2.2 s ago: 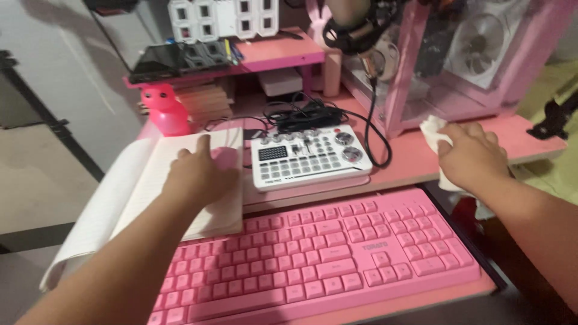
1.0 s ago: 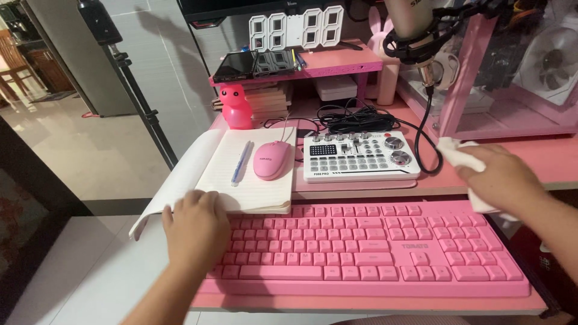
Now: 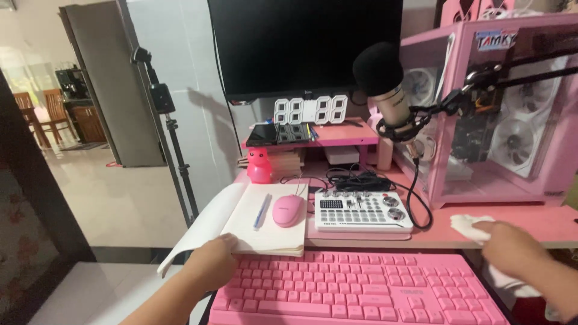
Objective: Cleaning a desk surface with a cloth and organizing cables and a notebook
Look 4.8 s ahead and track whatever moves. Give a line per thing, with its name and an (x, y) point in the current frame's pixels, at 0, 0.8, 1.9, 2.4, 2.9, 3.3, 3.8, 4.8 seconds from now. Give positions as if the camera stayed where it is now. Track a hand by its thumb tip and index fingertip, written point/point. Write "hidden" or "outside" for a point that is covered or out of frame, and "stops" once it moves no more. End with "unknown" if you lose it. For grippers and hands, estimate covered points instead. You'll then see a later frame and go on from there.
white cloth: (486, 246) (459, 249) (480, 239) (473, 243) (367, 296) (439, 266) (452, 268) (405, 236)
open lined notebook: (246, 221) (242, 224) (246, 234) stops
left hand: (220, 261)/(231, 256) (232, 244)/(244, 236) (263, 255)/(259, 230) (321, 305)/(313, 267) outside/(344, 323) outside/(345, 318) (307, 323)/(295, 292) (268, 300)/(253, 277)
right hand: (490, 248)/(469, 226) (455, 239)/(438, 222) (478, 234)/(480, 221) (470, 236)/(468, 213) (401, 307)/(377, 283) (456, 294)/(424, 265) (463, 296)/(430, 270) (422, 255)/(403, 227)

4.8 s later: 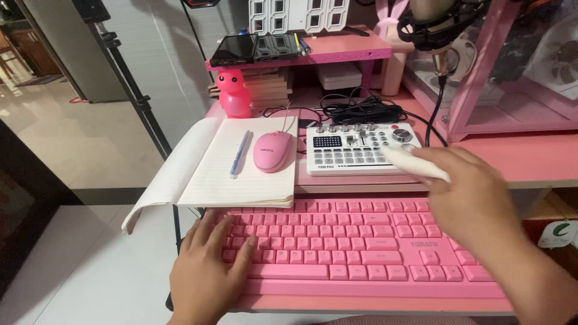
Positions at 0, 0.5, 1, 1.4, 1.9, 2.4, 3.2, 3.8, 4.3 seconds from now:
white cloth: (417, 164) (357, 185) (343, 188) (355, 185) (455, 182) (469, 168) (493, 142) stops
right hand: (436, 186)/(415, 154) (379, 213)/(350, 190) (357, 205)/(339, 183) (377, 201)/(356, 181) (482, 194)/(457, 178) unknown

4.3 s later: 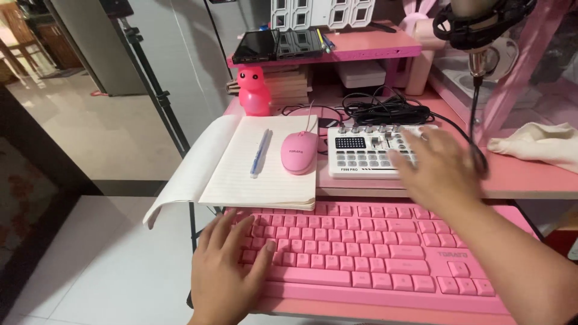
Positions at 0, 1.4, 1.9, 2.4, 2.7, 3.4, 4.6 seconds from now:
black-and-white braided cable: (387, 107) (387, 107) (387, 107) (382, 100) (384, 100) (385, 88) (400, 79)
smooth black cable bundle: (393, 116) (393, 116) (393, 116) (388, 114) (392, 111) (370, 64) (331, 54)
left hand: (269, 244)/(253, 219) (367, 141)/(337, 115) (322, 134)/(317, 123) (331, 128)/(325, 130) (329, 132)/(319, 127) (355, 88)/(354, 80) (331, 85)/(330, 78)
right hand: (390, 150)/(401, 127) (426, 120)/(440, 110) (392, 108)/(380, 96) (396, 96)/(398, 87) (398, 95)/(409, 80) (405, 96)/(407, 104) (427, 102)/(421, 94)

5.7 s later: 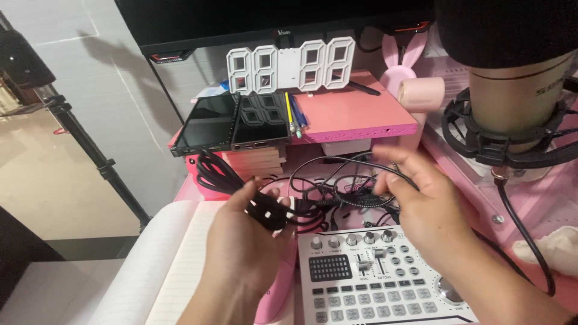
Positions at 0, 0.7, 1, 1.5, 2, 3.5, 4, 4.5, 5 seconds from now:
black-and-white braided cable: (352, 185) (351, 198) (367, 196) (474, 283) (348, 190) outside outside (111, 275) (127, 300)
smooth black cable bundle: (248, 194) (264, 179) (277, 172) (369, 187) hidden (343, 242) stops
left hand: (253, 184)/(258, 180) (281, 186)/(280, 187) (289, 182)/(288, 174) (359, 200)/(361, 182) (263, 183)/(319, 195) unknown
right hand: (389, 174)/(378, 150) (353, 202)/(340, 180) (390, 203)/(373, 172) (464, 276)/(440, 226) (334, 165)/(330, 167) (319, 227)/(322, 154) outside/(182, 262) outside/(181, 317) (268, 263)/(252, 263)

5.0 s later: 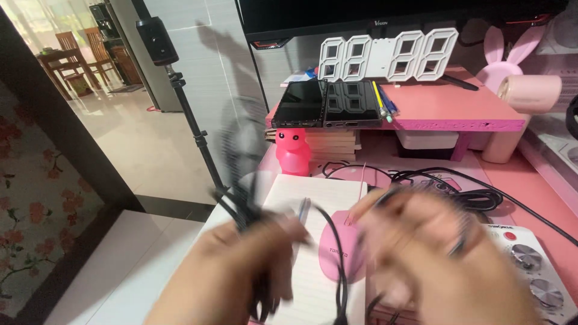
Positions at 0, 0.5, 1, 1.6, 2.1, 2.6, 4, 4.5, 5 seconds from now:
black-and-white braided cable: (251, 221) (230, 178) (308, 221) (259, 181) (239, 198) (210, 179) (180, 189) (243, 179) (187, 180)
left hand: (295, 218)/(301, 249) (231, 141)/(247, 154) (345, 220)/(355, 224) (272, 127)/(308, 129) (260, 154)/(279, 136) (248, 159)/(252, 133) (205, 128)/(191, 163) (285, 152)/(265, 142) (185, 106)/(174, 133)
right hand: (367, 216)/(350, 216) (425, 180)/(414, 202) (390, 167)/(362, 184) (338, 189)/(361, 202) (295, 232)/(332, 250) (291, 190)/(310, 210) (396, 18)/(411, 39) (299, 145)/(298, 147) (298, 228)/(292, 202)

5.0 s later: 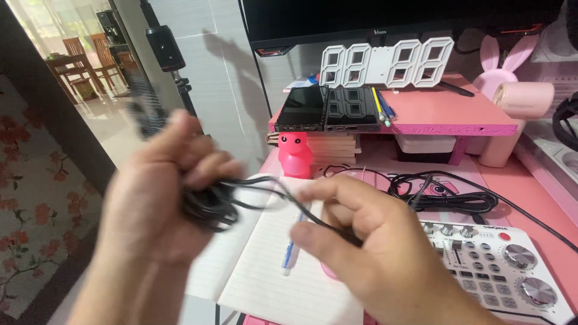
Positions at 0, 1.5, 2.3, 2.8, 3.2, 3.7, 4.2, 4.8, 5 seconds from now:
black-and-white braided cable: (194, 181) (322, 180) (363, 144) (437, 161) (445, 164) (442, 153) (438, 171) (436, 175) (431, 183)
smooth black cable bundle: (450, 201) (450, 201) (437, 191) (464, 194) (481, 199) (477, 175) (443, 186) (435, 197) (434, 198)
left hand: (192, 110)/(183, 136) (357, 151)/(339, 174) (387, 155)/(377, 168) (447, 200)/(438, 193) (448, 144)/(466, 159) (471, 141)/(484, 159) (450, 153)/(425, 134) (415, 189)/(420, 166) (408, 188)/(415, 174)
right hand: (300, 227)/(294, 202) (349, 186)/(338, 194) (431, 205)/(420, 201) (461, 199)/(455, 186) (486, 163)/(464, 166) (467, 183)/(461, 181) (471, 163)/(457, 153) (443, 183)/(442, 162) (448, 180)/(437, 173)

